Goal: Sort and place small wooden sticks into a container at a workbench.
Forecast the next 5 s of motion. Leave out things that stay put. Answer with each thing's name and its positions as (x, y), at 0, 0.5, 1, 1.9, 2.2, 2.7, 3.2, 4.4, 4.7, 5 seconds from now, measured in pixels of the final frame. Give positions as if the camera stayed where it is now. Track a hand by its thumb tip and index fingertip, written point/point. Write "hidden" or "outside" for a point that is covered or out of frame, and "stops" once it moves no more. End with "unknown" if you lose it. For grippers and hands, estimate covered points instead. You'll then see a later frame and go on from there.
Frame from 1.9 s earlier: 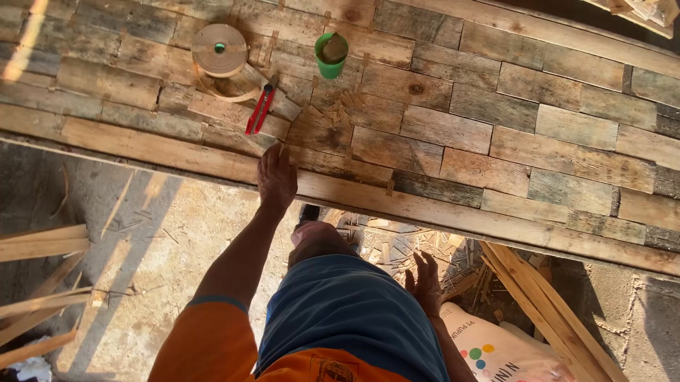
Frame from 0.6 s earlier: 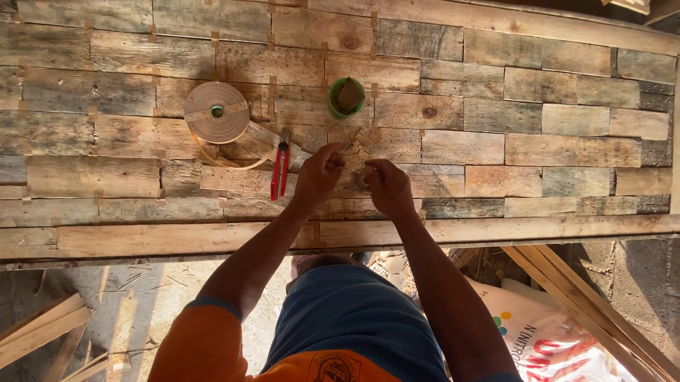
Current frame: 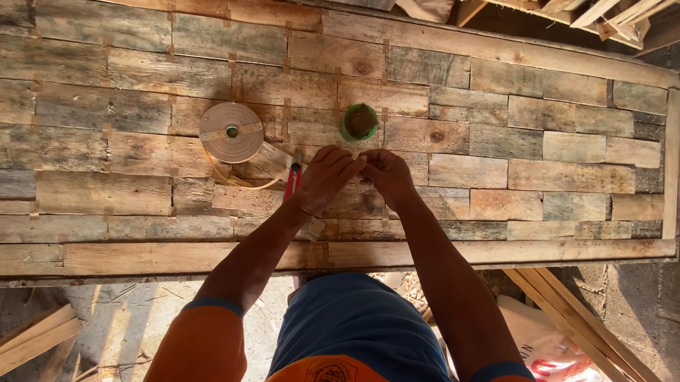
small brown tape strip: (359, 158) (364, 130) (367, 135) (366, 131) (361, 133) (361, 137) (344, 186) (339, 230) stops
left hand: (349, 175)/(365, 155) (360, 131)/(331, 113) (361, 125)/(332, 111) (359, 131)/(349, 114) (357, 128)/(344, 116) (355, 139)/(341, 124) (341, 188)/(324, 176) (352, 267)/(341, 245) stops
right hand: (361, 161)/(360, 158) (372, 132)/(382, 127) (369, 133)/(382, 128) (377, 127)/(383, 112) (365, 131)/(384, 116) (376, 127)/(379, 127) (355, 181)/(354, 181) (339, 218)/(341, 214) (336, 217)/(338, 212) (338, 214)/(339, 209)

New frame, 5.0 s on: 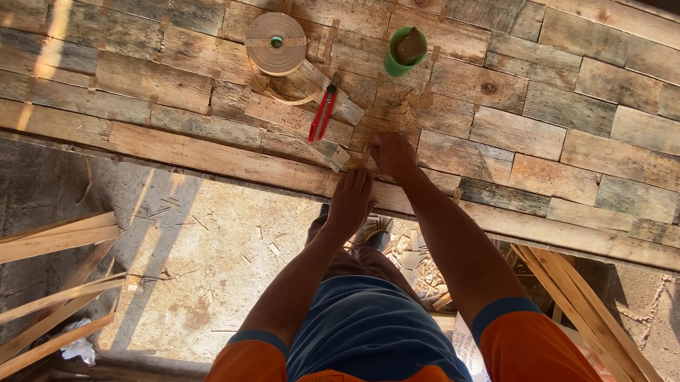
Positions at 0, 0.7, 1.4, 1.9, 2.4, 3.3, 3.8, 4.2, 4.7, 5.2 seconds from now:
small brown tape strip: hidden hidden hidden hidden hidden hidden (389, 122) (418, 121) (407, 88) (408, 69)
left hand: (377, 204)/(368, 172) (379, 204)/(369, 173) (379, 204)/(367, 171) (380, 206)/(371, 173) (376, 196)/(372, 172) (388, 124)/(391, 112) (384, 124)/(388, 121) (407, 121)/(408, 121) (404, 84)/(405, 77) (392, 54)/(388, 42)
right hand: (370, 151)/(372, 148) (369, 153)/(371, 150) (372, 141)/(377, 140) (365, 157)/(377, 144) (375, 170)/(380, 148) (406, 199)/(412, 187) (403, 179)/(406, 169) (415, 123)/(422, 107) (414, 88)/(414, 87) (414, 71)/(417, 72)

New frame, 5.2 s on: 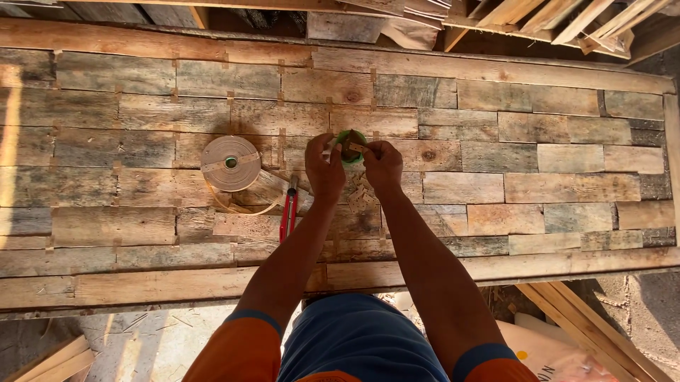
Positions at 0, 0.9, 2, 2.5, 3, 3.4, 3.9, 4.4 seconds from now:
small brown tape strip: (357, 147) (369, 150) (350, 155) (339, 208) (333, 261) (329, 258) (327, 260) (326, 267)
left hand: (339, 144)/(333, 133) (355, 147)/(335, 129) (344, 156)/(326, 143) (337, 209)/(318, 196) (338, 303)/(331, 288) (344, 305)/(334, 285) (348, 302)/(335, 288) (347, 303)/(334, 281)
right hand: (364, 149)/(366, 148) (366, 150)/(378, 139) (373, 146)/(374, 146) (351, 201)/(353, 202) (334, 253)/(338, 249) (329, 249)/(333, 244) (329, 250)/(333, 242) (334, 261)/(334, 258)

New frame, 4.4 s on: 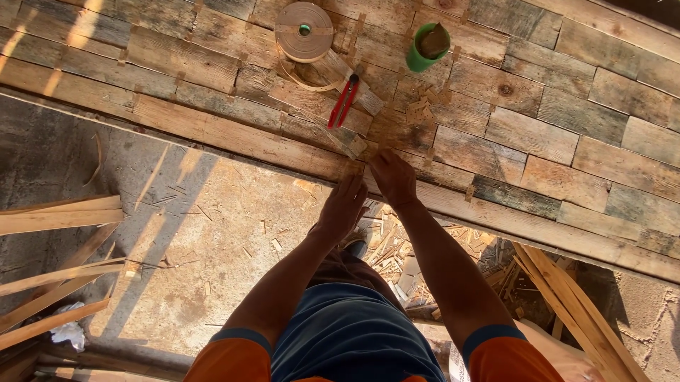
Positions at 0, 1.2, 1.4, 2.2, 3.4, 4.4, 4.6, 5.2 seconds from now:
left hand: (369, 210)/(364, 184) (370, 209)/(365, 185) (372, 209)/(365, 186) (372, 210)/(364, 183) (373, 213)/(362, 186) (351, 173)/(353, 163) (367, 155)/(368, 151) (409, 113)/(407, 108)
right hand: (370, 165)/(372, 162) (376, 167)/(374, 161) (373, 156)/(379, 150) (370, 157)/(378, 151) (368, 154)/(378, 145) (383, 199)/(389, 194) (403, 227)/(409, 225) (426, 252)/(428, 250)

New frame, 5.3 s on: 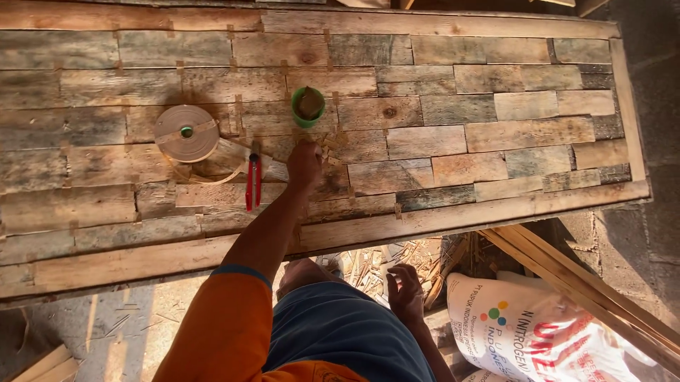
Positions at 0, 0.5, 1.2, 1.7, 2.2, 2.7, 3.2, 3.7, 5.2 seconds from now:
small brown tape strip: hidden (315, 158) (357, 166) (353, 156) (314, 115) (313, 112) (314, 110) (309, 113) (356, 172)
left hand: (320, 157)/(318, 155) (319, 157)/(318, 156) (352, 170)/(351, 166) (352, 157)/(347, 158) (297, 128)/(292, 135) (306, 110)/(281, 128) (300, 112)/(283, 114) (304, 119)/(285, 112) (356, 194)/(349, 171)
right hand: (389, 275)/(389, 271) (368, 220)/(368, 213) (362, 166)/(357, 160) (357, 154)/(354, 152) (319, 112)/(318, 110) (310, 108)/(319, 101) (318, 106)/(325, 91) (321, 101)/(324, 86) (360, 173)/(363, 171)

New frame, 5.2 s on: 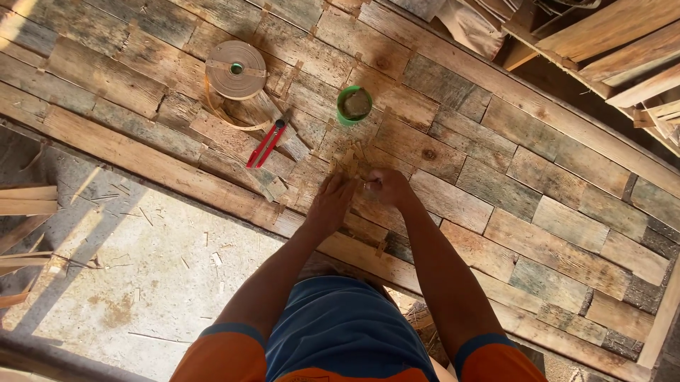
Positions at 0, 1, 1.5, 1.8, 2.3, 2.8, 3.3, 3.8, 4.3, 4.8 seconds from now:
left hand: (350, 201)/(356, 176) (353, 200)/(359, 178) (352, 201)/(358, 178) (356, 200)/(348, 171) (354, 199)/(354, 176) (351, 200)/(359, 180) (353, 199)/(359, 180) (353, 199)/(360, 178) (354, 201)/(348, 166) (343, 178)/(327, 148)
right hand: (367, 185)/(372, 185) (367, 174)/(369, 172) (367, 174)/(369, 172) (367, 173)/(369, 172) (368, 172)/(368, 173) (367, 172)/(368, 172) (372, 168)/(376, 162) (363, 167)/(374, 164) (361, 179)/(372, 164) (366, 167)/(366, 161)

